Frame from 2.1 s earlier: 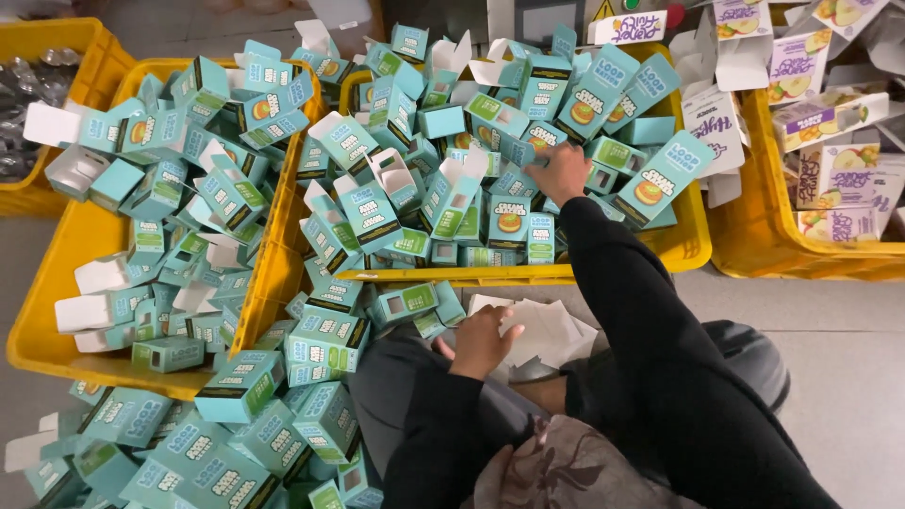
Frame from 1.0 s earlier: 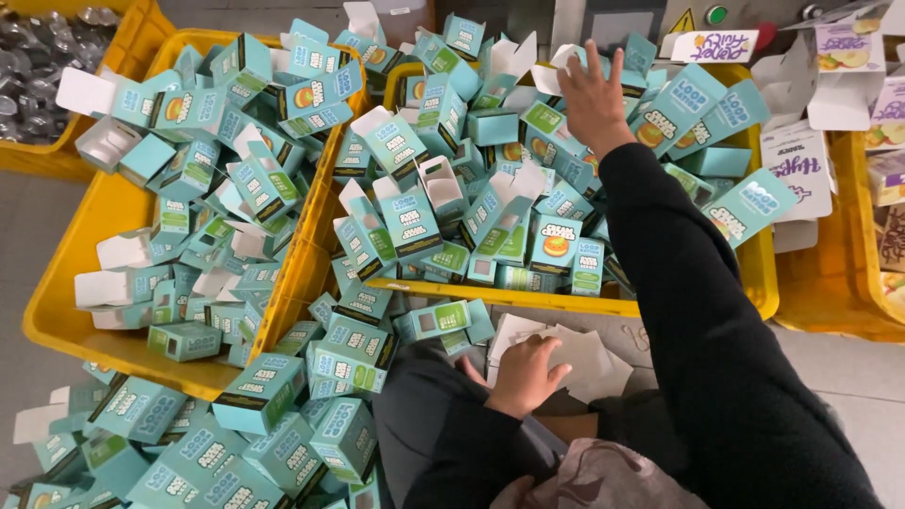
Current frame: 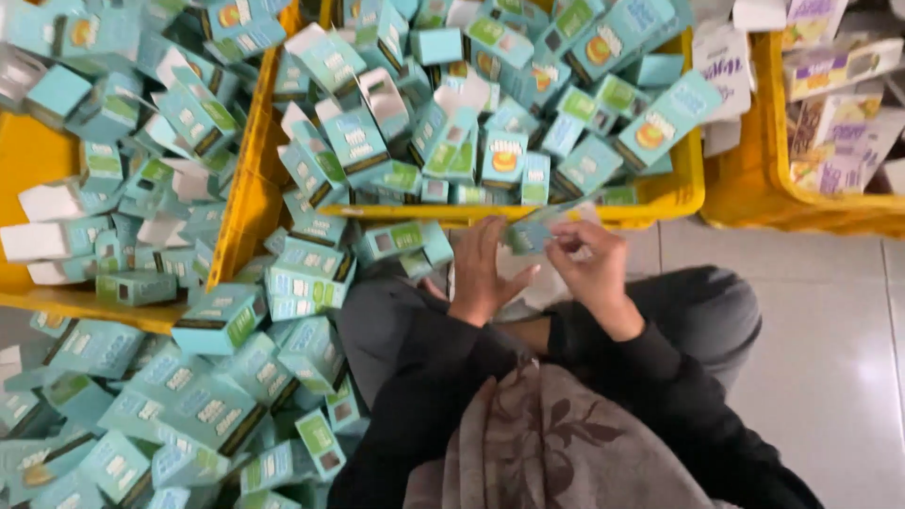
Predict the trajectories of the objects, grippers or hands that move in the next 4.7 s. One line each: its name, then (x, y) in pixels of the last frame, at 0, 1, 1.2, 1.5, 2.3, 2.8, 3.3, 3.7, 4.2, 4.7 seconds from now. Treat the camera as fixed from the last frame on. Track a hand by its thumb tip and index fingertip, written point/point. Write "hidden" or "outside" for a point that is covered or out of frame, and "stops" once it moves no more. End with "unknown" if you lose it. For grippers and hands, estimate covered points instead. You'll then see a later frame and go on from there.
teal cream cracker carton: (537, 233) (453, 220) (451, 220) (452, 221) (453, 221) (456, 219) stops
white card insert: hidden hidden (521, 262) (532, 261) (554, 254) hidden hidden hidden hidden (519, 250)
left hand: (540, 265)/(504, 218) (475, 226)/(443, 212) (474, 227)/(443, 214) (473, 227)/(441, 212) (476, 229)/(442, 213) (479, 231)/(445, 213) (485, 233)/(450, 214) stops
right hand: (550, 246)/(552, 236) (518, 264)/(522, 253) (536, 248)/(536, 239) (545, 241)/(548, 228) (579, 247)/(576, 234) (522, 241)/(523, 228) (514, 253)/(516, 245) (506, 276)/(512, 246) (516, 256)/(514, 246) (522, 255)/(530, 242)

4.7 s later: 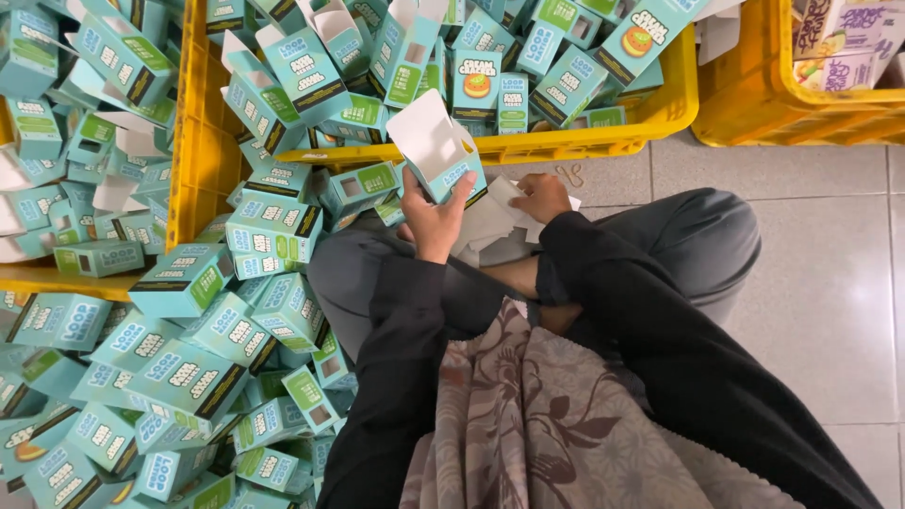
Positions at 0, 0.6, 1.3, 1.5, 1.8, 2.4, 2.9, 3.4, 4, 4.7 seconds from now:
teal cream cracker carton: (443, 163) (449, 163) (462, 156) (460, 151) (473, 156) (434, 153) (442, 166) (450, 176) (463, 180) (543, 230)
white card insert: (509, 198) (520, 195) (657, 141) (700, 169) (724, 146) (459, 144) (464, 162) hidden hidden hidden
left hand: (473, 177)/(434, 158) (481, 179)/(443, 160) (487, 178)/(450, 151) (484, 173)/(448, 145) (491, 172)/(454, 145) (474, 164)/(419, 144) (466, 175)/(431, 159) (458, 172)/(434, 177) (477, 173)/(444, 164) (533, 234)/(508, 181)
right hand: (512, 203)/(520, 189) (543, 182)/(541, 185) (695, 142)/(680, 120) (727, 176)/(710, 158) (728, 170)/(747, 127) (477, 161)/(463, 155) (472, 194)/(452, 171) (459, 183)/(448, 195) (458, 186)/(456, 182) (565, 227)/(560, 187)

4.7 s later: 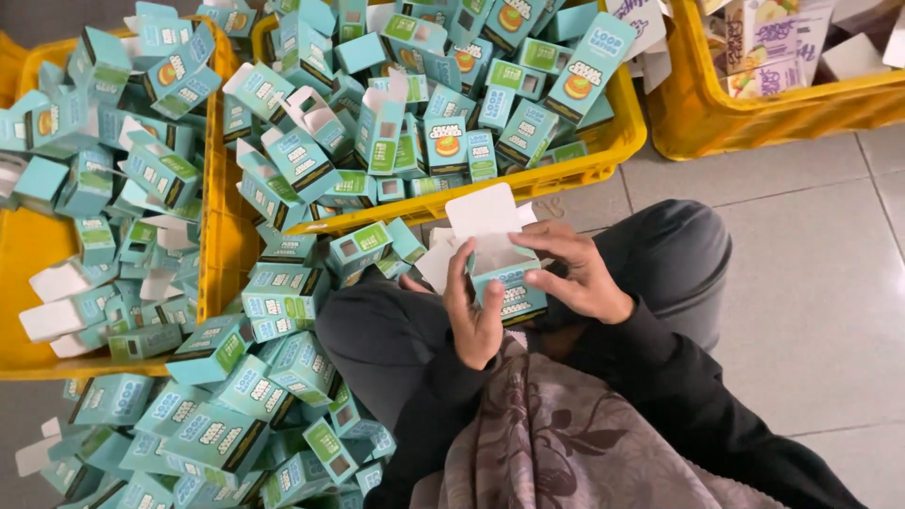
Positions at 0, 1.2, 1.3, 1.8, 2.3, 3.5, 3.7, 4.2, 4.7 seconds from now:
teal cream cracker carton: (505, 277) (511, 263) (511, 265) (523, 266) (519, 264) (523, 274) (522, 272) (524, 276) (525, 283)
left hand: (493, 282)/(467, 238) (536, 287)/(457, 228) (565, 299)/(460, 221) (553, 293)/(460, 224) (556, 293)/(452, 223) (553, 303)/(479, 221) (554, 300)/(486, 219) (521, 273)/(496, 225) (522, 277)/(503, 237)
right hand: (525, 272)/(514, 237) (531, 236)/(538, 232) (526, 240)/(536, 234) (528, 239)/(526, 224) (529, 242)/(518, 230) (518, 270)/(513, 247) (521, 269)/(513, 244) (527, 249)/(537, 227) (528, 254)/(537, 239)

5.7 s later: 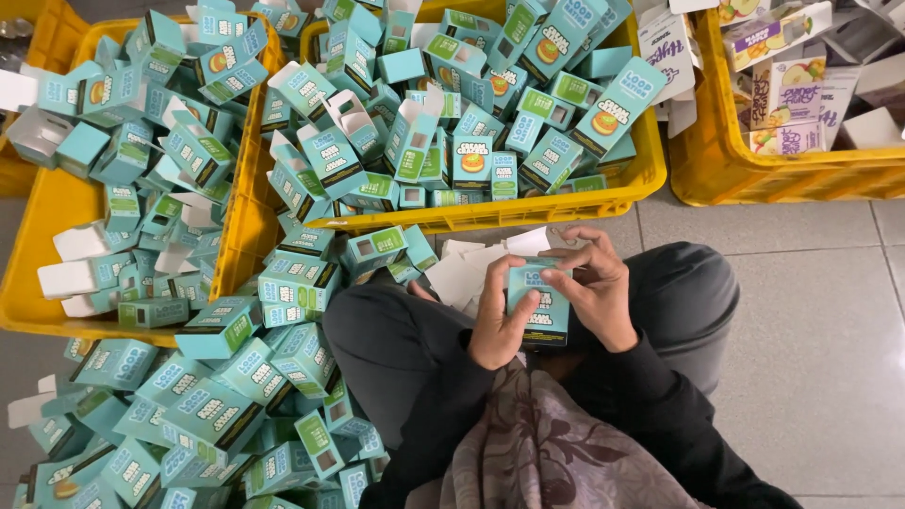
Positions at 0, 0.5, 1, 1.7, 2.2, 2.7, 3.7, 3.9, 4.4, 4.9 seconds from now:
teal cream cracker carton: (539, 301) (538, 301) (529, 286) (473, 286) (341, 334) (219, 371) (253, 379) (266, 378) (283, 418) (283, 418)
teal cream cracker carton: (617, 109) (617, 109) (617, 109) (617, 109) (607, 106) (604, 151) (619, 154) stops
teal cream cracker carton: hidden hidden hidden hidden hidden hidden hidden hidden (486, 130) (519, 139)
left hand: (535, 294)/(523, 258) (531, 292)/(519, 259) (544, 302)/(505, 238) (499, 303)/(446, 249) (358, 347)/(290, 318) (248, 371)/(150, 386) (288, 384)/(221, 357) (299, 381)/(227, 353) (278, 399)/(208, 385) (390, 304)/(363, 279)
right hand: (545, 274)/(560, 271) (550, 267)/(570, 271) (549, 267)/(555, 251) (561, 219)/(560, 202) (586, 137)/(599, 131) (627, 172)/(627, 131) (544, 182)/(533, 164) (520, 178)/(511, 160) (451, 180)/(457, 135) (530, 174)/(536, 128)

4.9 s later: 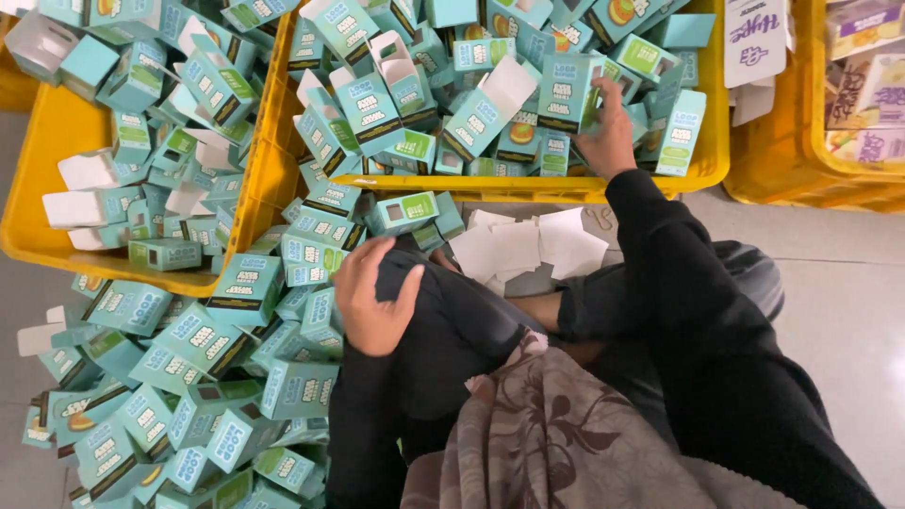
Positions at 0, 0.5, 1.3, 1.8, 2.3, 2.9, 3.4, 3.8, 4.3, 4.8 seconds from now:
teal cream cracker carton: (485, 113) (502, 109) (540, 165) (576, 298) (527, 295) (491, 273) (541, 278) (537, 272) (532, 264) (527, 252)
teal cream cracker carton: (568, 92) (569, 137) (613, 73) stops
teal cream cracker carton: (327, 131) (327, 131) (327, 131) (327, 131) (327, 131) (327, 131) (327, 131) (314, 108) (438, 92) (544, 89)
white card insert: hidden hidden hidden hidden (597, 282) (551, 287) hidden hidden hidden hidden
left hand: (418, 270)/(392, 242) (503, 158)/(464, 96) (531, 192)/(517, 161) (552, 292)/(562, 278) (501, 286)/(500, 273) (491, 297)/(509, 292) (556, 313)/(548, 282) (544, 285)/(535, 264) (549, 303)/(539, 267) (545, 285)/(525, 255)
right hand: (575, 134)/(592, 81) (604, 149)/(593, 139) (590, 168)/(598, 161) (578, 314)/(579, 299) (617, 281)/(619, 274) (561, 271)/(557, 261) (400, 129)/(375, 104) (353, 130)/(299, 91) (473, 127)/(446, 106) (541, 138)/(544, 85)

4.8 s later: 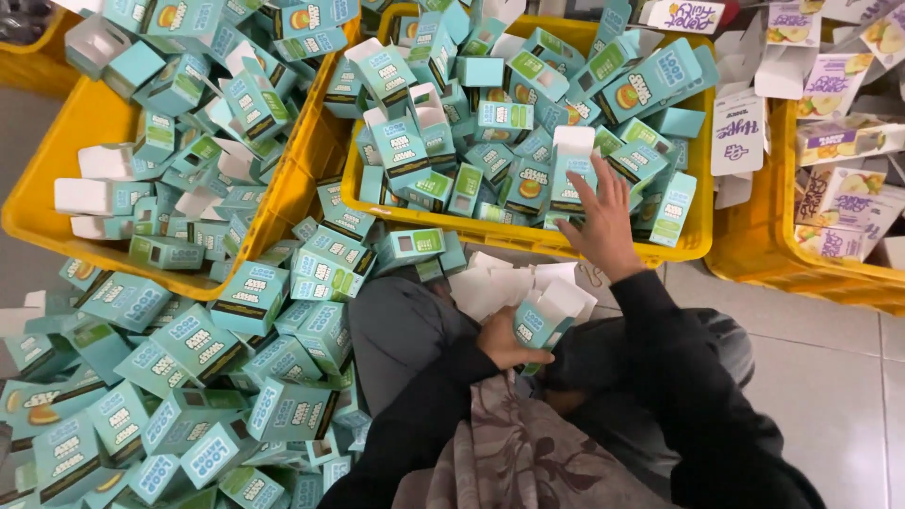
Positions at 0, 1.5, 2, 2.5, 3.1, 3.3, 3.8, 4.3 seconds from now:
teal cream cracker carton: (543, 321) (555, 309) (560, 313) (558, 295) (545, 292) (525, 305) (533, 337) (533, 333)
white card insert: hidden (660, 294) (698, 330) (618, 330) (610, 317) (631, 297) (575, 324) (579, 327)
left hand: (553, 354)/(532, 322) (565, 331)/(539, 280) (581, 331)/(536, 282) (569, 320)/(534, 268) (562, 324)/(524, 264) (523, 315)/(538, 283) (525, 354)/(545, 325) (526, 347)/(543, 327)
right hand: (560, 217)/(570, 173) (683, 308)/(679, 276) (686, 352)/(708, 319) (628, 356)/(642, 330) (612, 339)/(637, 306) (626, 320)/(645, 302) (566, 343)/(581, 312) (563, 344)/(582, 303)

